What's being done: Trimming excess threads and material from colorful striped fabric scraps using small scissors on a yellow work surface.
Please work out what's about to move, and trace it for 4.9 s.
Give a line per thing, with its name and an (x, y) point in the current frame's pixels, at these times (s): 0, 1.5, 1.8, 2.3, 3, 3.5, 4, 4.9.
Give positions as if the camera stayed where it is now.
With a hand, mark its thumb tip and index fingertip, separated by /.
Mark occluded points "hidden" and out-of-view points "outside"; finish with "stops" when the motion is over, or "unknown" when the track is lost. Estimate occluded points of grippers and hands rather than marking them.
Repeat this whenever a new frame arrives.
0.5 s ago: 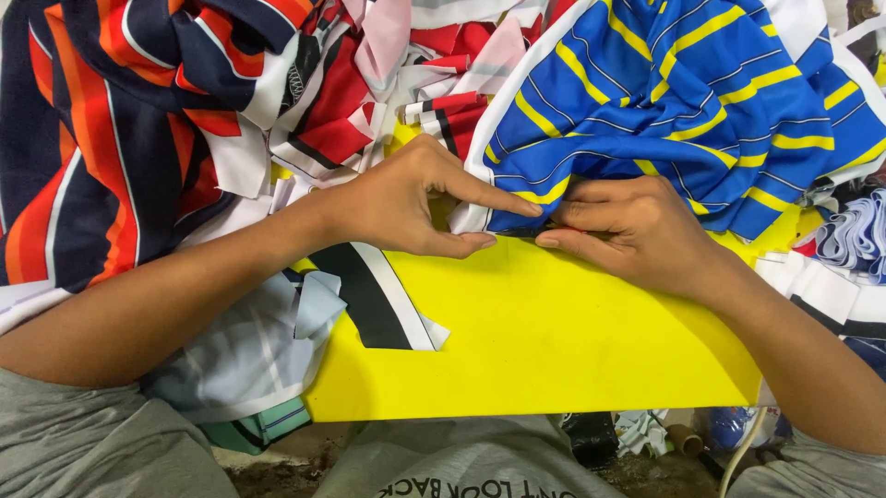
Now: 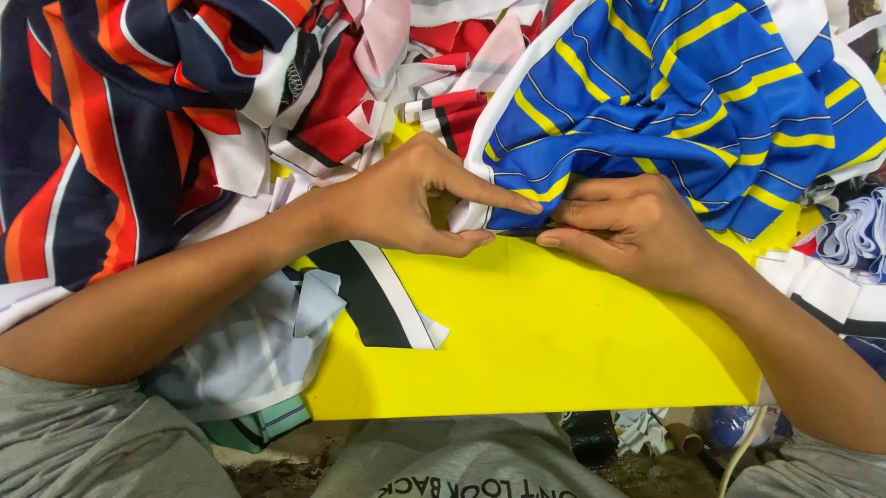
blue garment with yellow stripes and white trim: (671, 118) (673, 115) (674, 116) (672, 115) (680, 114) (689, 112) (683, 116) (680, 114)
small red-handled thread snips: (545, 228) (544, 229) (545, 228) (543, 228) (560, 209) (566, 226) (567, 243) (567, 227)
left hand: (497, 239)/(535, 208) (499, 243)/(540, 206) (498, 243)/(540, 206) (498, 245)/(540, 205) (493, 166)/(528, 145) (513, 188)/(553, 100) (504, 216)/(533, 195) (501, 191)/(520, 160)
right hand: (546, 245)/(536, 223) (542, 244)/(536, 226) (541, 243)/(533, 223) (539, 244)/(532, 223) (554, 225)/(547, 184) (515, 233)/(531, 196) (545, 238)/(549, 230) (555, 238)/(536, 212)

